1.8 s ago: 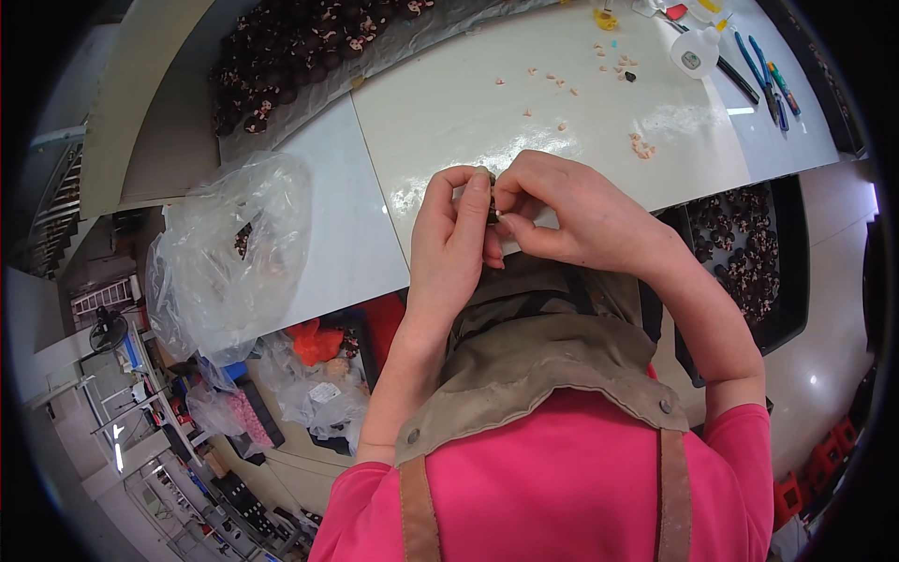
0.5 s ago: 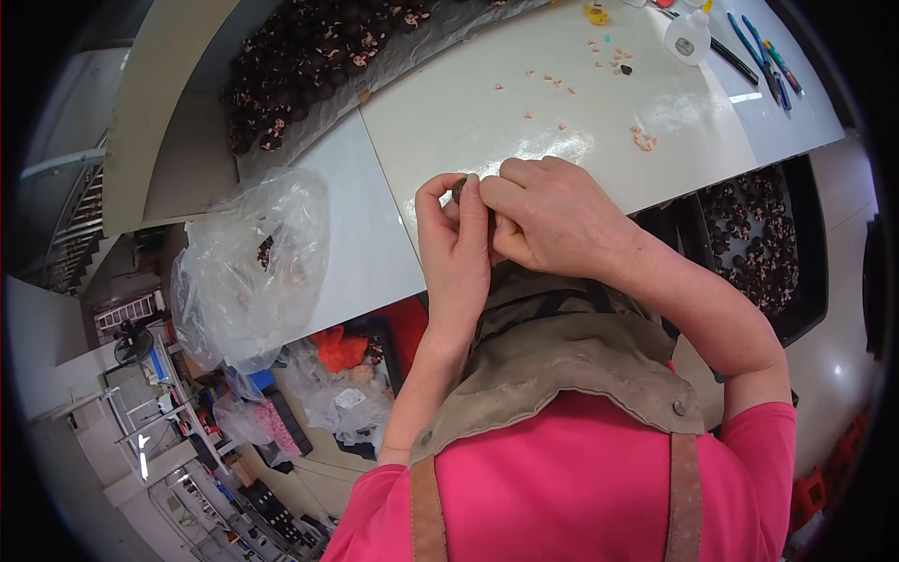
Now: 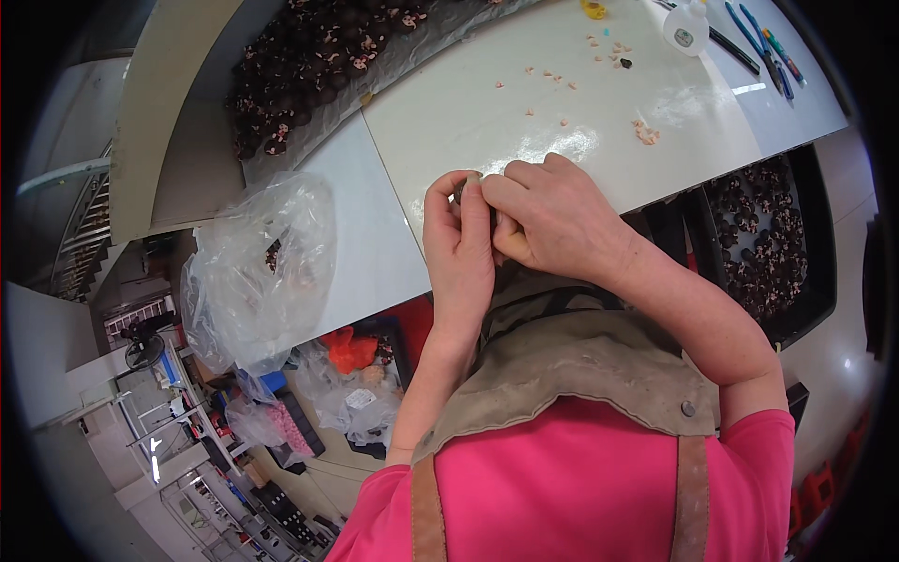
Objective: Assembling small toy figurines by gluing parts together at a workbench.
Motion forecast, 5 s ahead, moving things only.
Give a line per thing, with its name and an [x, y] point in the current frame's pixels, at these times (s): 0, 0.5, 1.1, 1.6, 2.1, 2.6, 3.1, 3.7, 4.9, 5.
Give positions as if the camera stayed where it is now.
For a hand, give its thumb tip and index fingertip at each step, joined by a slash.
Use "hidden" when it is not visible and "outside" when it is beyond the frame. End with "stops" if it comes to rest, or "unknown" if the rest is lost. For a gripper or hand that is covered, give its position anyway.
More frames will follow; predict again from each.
small brown monkey figurine: [471, 204] [472, 206] [480, 201] [469, 208] [475, 210] [472, 210] [462, 254] [442, 264] [451, 251] [456, 254]
tiny peach figurine limb: hidden hidden hidden hidden hidden hidden [520, 143] [515, 191] [501, 157] [501, 157]
left hand: [469, 183]/[473, 177] [472, 185]/[476, 179] [466, 176]/[480, 179] [460, 181]/[466, 180] [468, 184]/[475, 183] [470, 195]/[466, 185] [433, 235]/[460, 213] [399, 261]/[432, 211] [435, 254]/[435, 207] [438, 256]/[437, 211]
right hand: [511, 208]/[506, 200] [512, 215]/[509, 207] [509, 221]/[503, 199] [503, 211]/[501, 199] [508, 213]/[511, 204] [517, 222]/[522, 205] [524, 152]/[514, 162] [525, 197]/[496, 217] [800, 90]/[795, 81] [791, 64]/[786, 55]

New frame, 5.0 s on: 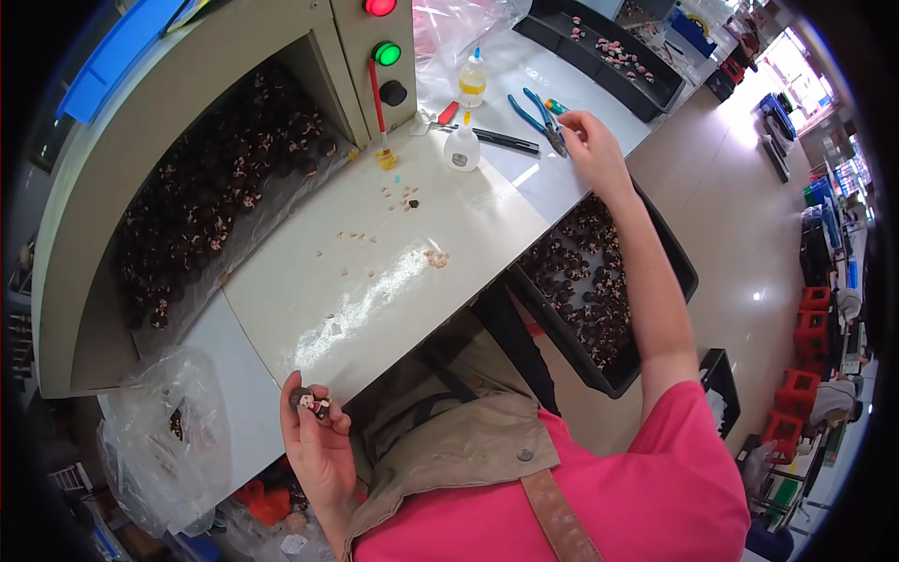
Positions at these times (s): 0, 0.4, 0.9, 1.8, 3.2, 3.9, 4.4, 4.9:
small brown monkey figurine: [309, 403] [306, 414] [325, 404] [347, 405] [339, 409] [330, 408] [340, 406] [357, 408]
black utility knife: [501, 139] [492, 140] [573, 212] [409, 417] [402, 409] [403, 385] [419, 410] [423, 421]
left hand: [296, 408]/[289, 374] [297, 423]/[286, 389] [301, 412]/[304, 376] [335, 414]/[330, 380] [338, 417]/[325, 386] [345, 419]/[306, 401] [315, 413]/[317, 393] [349, 413]/[352, 383]
right hand: [567, 128]/[563, 121] [496, 143]/[500, 134] [576, 208]/[569, 189] [440, 427]/[450, 426] [399, 392]/[435, 412] [406, 345]/[426, 385] [403, 417]/[427, 419] [411, 436]/[428, 427]

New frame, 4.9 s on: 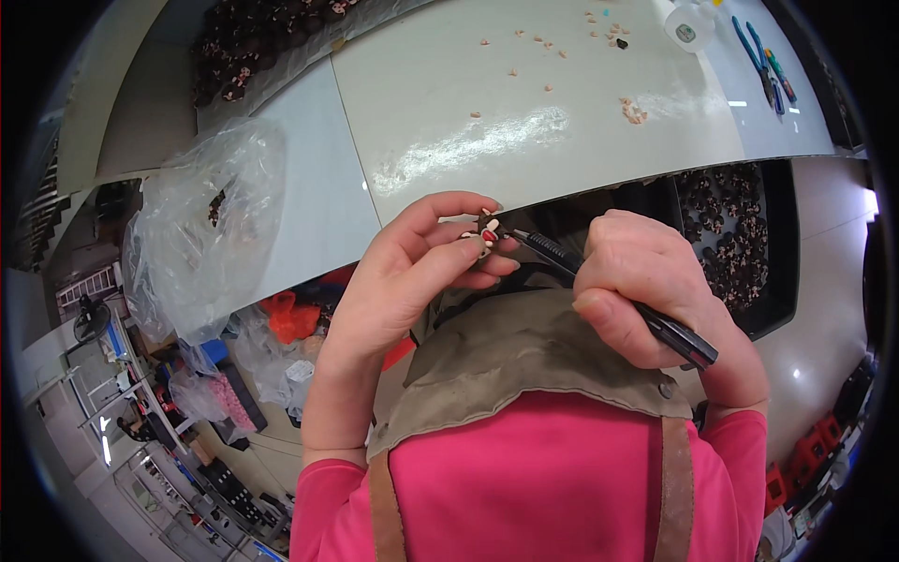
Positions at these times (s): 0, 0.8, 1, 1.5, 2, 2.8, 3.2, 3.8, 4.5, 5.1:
small brown monkey figurine: [483, 235] [482, 219] [482, 207] [482, 180] [469, 178] [455, 169] [455, 162] [443, 188] [427, 175] [420, 167]
black utility knife: [612, 292] [602, 278] [609, 260] [612, 231] [597, 226] [575, 207] [583, 213] [541, 286] [562, 257] [560, 249]
left hand: [473, 237]/[486, 200] [477, 213]/[481, 189] [477, 200]/[476, 175] [482, 194]/[472, 150] [481, 193]/[473, 148] [471, 189]/[439, 155] [468, 195]/[437, 140] [425, 165]/[465, 146] [419, 177]/[428, 128] [429, 177]/[409, 133]
right hand: [568, 305]/[597, 303] [572, 274]/[594, 285] [595, 242]/[603, 277] [632, 184]/[610, 241] [603, 189]/[591, 234] [606, 144]/[591, 202] [612, 165]/[585, 218] [502, 321]/[531, 303] [532, 263]/[548, 269] [534, 248]/[545, 257]

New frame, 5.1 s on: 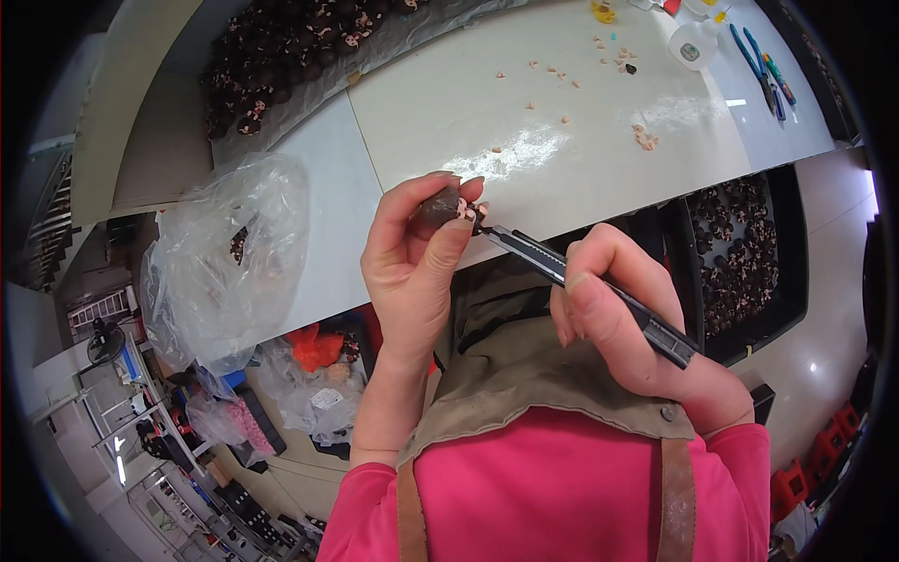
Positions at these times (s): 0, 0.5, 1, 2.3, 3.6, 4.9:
small brown monkey figurine: [455, 212] [452, 213] [452, 213] [441, 225] [393, 217] [437, 243]
black utility knife: [591, 291] [593, 256] [593, 262] [701, 188] [726, 105] [726, 105]
left hand: [464, 222]/[443, 178] [462, 228]/[429, 193] [460, 233]/[426, 197] [440, 241]/[417, 200] [381, 219]/[376, 185] [397, 244]/[420, 198]
right hand: [569, 293]/[577, 298] [601, 214]/[600, 260] [593, 238]/[594, 267] [730, 181]/[709, 207] [541, 162]/[535, 137] [679, 45]/[696, 38]

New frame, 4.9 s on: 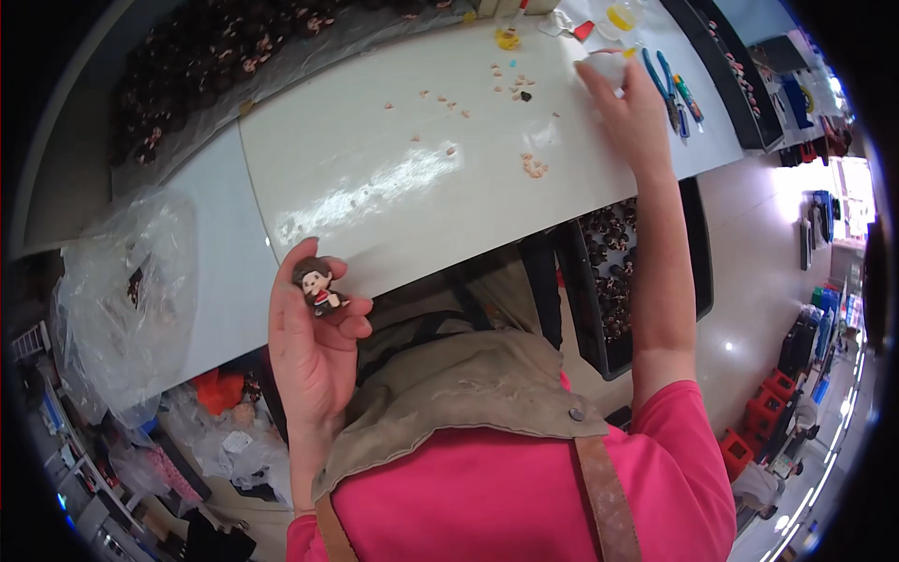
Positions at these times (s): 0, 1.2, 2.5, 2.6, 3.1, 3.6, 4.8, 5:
small brown monkey figurine: [319, 287] [346, 308] [348, 310] [349, 310] [365, 300] [343, 293] [332, 227] [335, 226]
white glue bottle with yellow needle tip: [605, 69] [492, 330] [490, 330] [490, 331] [498, 324] [616, 109] [586, 74] [586, 74]
left hand: [279, 291]/[302, 239] [319, 316]/[334, 263] unknown
right hand: [585, 72]/[606, 64] [489, 371]/[530, 302] [485, 368]/[527, 307] [485, 369]/[528, 307] [490, 368]/[525, 302] [603, 115]/[603, 91] [464, 152]/[461, 138] [461, 147]/[465, 140]

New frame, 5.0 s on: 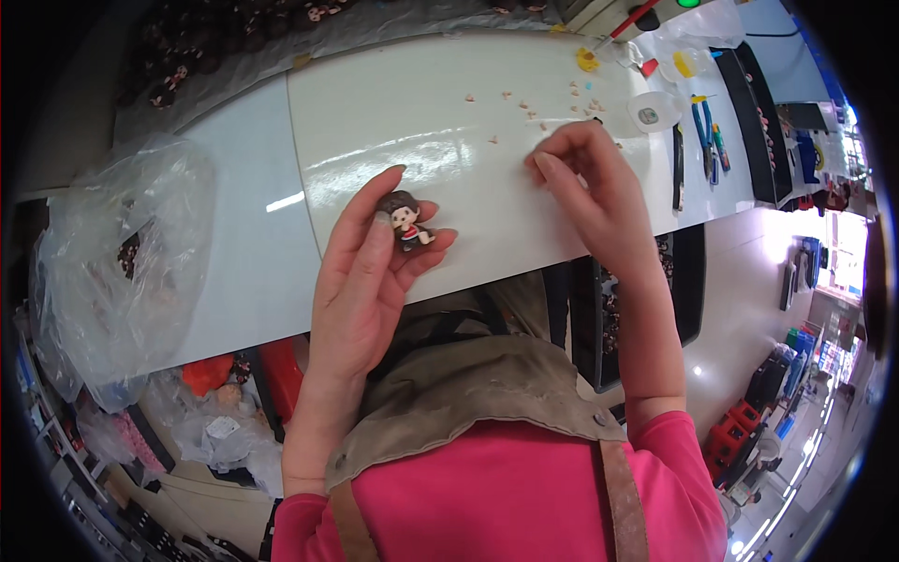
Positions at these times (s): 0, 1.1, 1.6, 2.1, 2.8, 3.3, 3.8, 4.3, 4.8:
small brown monkey figurine: [405, 222] [415, 234] [429, 239] [441, 240] stops
tiny peach figurine limb: [531, 159] [469, 225] [456, 262] [457, 262] [458, 260] [462, 264] hidden hidden hidden
left hand: [374, 223]/[393, 174] [395, 242]/[405, 182] [421, 255]/[423, 197] [428, 260]/[427, 205] [430, 264]/[425, 207] [431, 267]/[427, 214] [437, 266]/[426, 215] [437, 258]/[427, 216] [434, 249]/[426, 212]
right hand: [546, 164]/[549, 156] [483, 234]/[473, 210] [471, 267]/[469, 239] [475, 266]/[473, 244] [473, 268]/[473, 251] [470, 274]/[471, 249] [484, 260]/[477, 237] [474, 267]/[472, 231] [466, 263]/[467, 226]

